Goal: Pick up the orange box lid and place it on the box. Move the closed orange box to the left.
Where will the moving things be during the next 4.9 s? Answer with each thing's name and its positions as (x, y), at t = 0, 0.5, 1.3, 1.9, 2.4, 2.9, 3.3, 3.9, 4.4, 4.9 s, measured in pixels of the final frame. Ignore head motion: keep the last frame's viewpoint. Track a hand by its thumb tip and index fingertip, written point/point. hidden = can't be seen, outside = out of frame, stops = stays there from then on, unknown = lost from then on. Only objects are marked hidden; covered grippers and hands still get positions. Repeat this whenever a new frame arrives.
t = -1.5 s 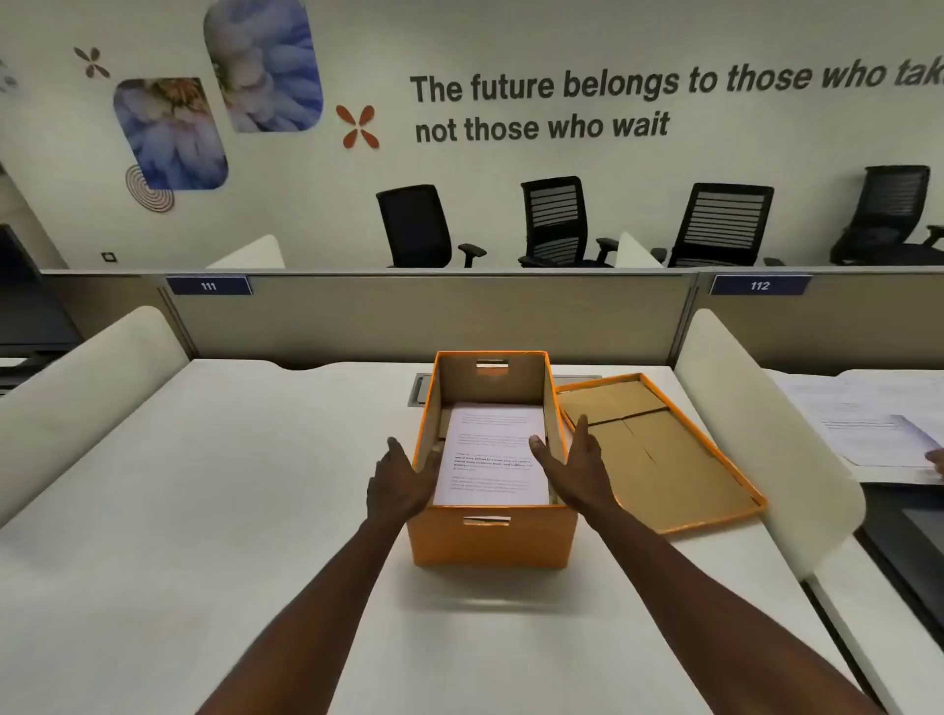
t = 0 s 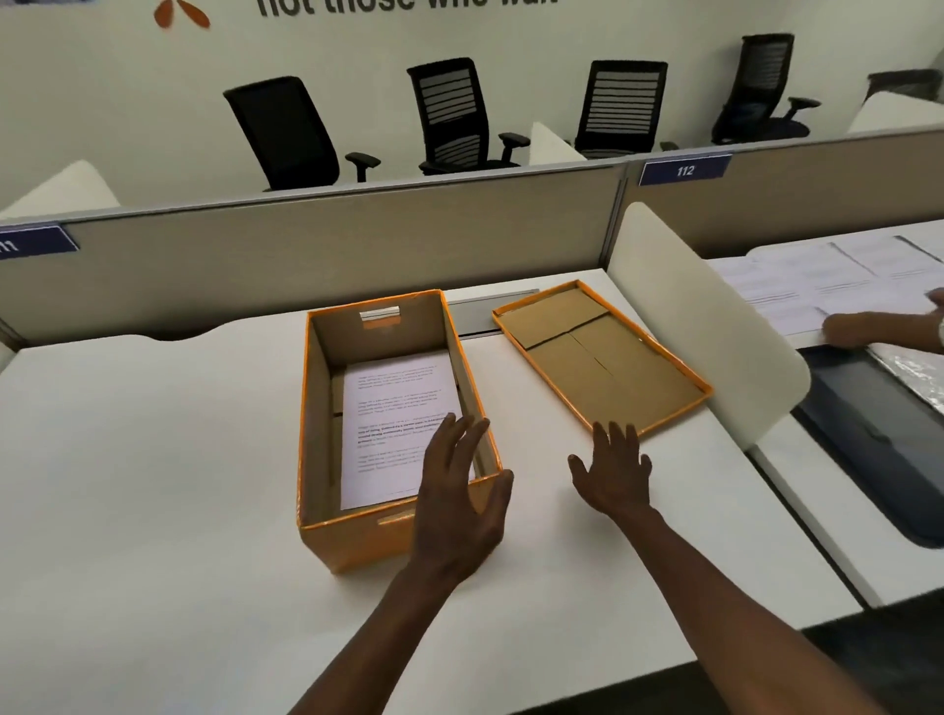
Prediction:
orange box lid: (600, 361) (601, 361) (607, 396) (594, 294) (449, 208) (314, 201) (348, 327) (390, 405) (403, 399) (393, 398)
left hand: (516, 474)/(490, 422) (606, 474)/(590, 452) (594, 452)/(598, 444) (648, 404)/(630, 387) unknown
right hand: (575, 455)/(601, 426) (599, 459)/(608, 448) (604, 458)/(605, 447) (588, 322)/(617, 268) (532, 371)/(564, 295) (451, 336)/(468, 259) (399, 331)/(443, 240) (397, 395)/(415, 339) (411, 392)/(432, 343) (393, 430)/(403, 376)

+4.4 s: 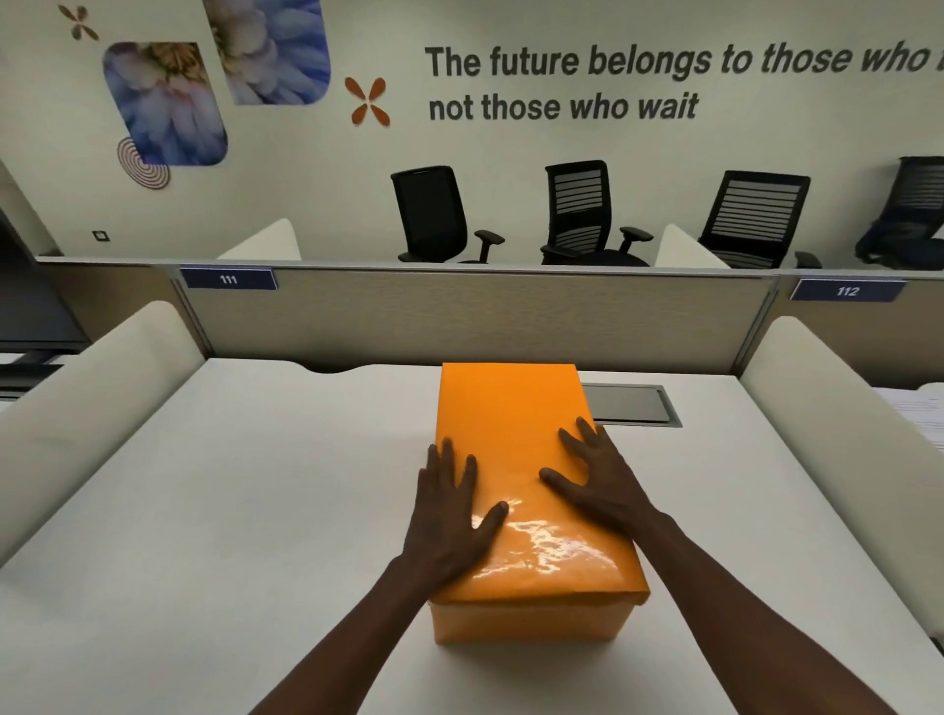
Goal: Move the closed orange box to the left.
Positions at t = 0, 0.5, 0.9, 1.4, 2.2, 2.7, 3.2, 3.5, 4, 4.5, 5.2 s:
orange cardboard box: (525, 543) (525, 543) (525, 543) (525, 543) (525, 543) (525, 543) (525, 543) (509, 521) (347, 481) (171, 438) (161, 431)
orange box lid: (525, 475) (519, 472) (523, 465) (523, 465) (523, 465) (523, 465) (523, 465) (509, 456) (348, 419) (173, 385) (163, 385)
left hand: (506, 504)/(475, 448) (508, 506)/(491, 453) (474, 513)/(444, 469) (503, 545)/(462, 476) (508, 613)/(462, 501) (509, 606)/(466, 498) (497, 547)/(451, 480) (452, 522)/(415, 471) (257, 482)/(233, 439) (75, 434)/(69, 414) (141, 498)/(152, 417)
right hand: (545, 472)/(566, 426) (526, 508)/(539, 454) (576, 522)/(610, 480) (565, 578)/(605, 491) (572, 604)/(602, 510) (590, 613)/(608, 508) (611, 541)/(629, 505) (576, 534)/(599, 511) (384, 486)/(421, 457) (191, 432)/(238, 408) (159, 481)/(172, 415)

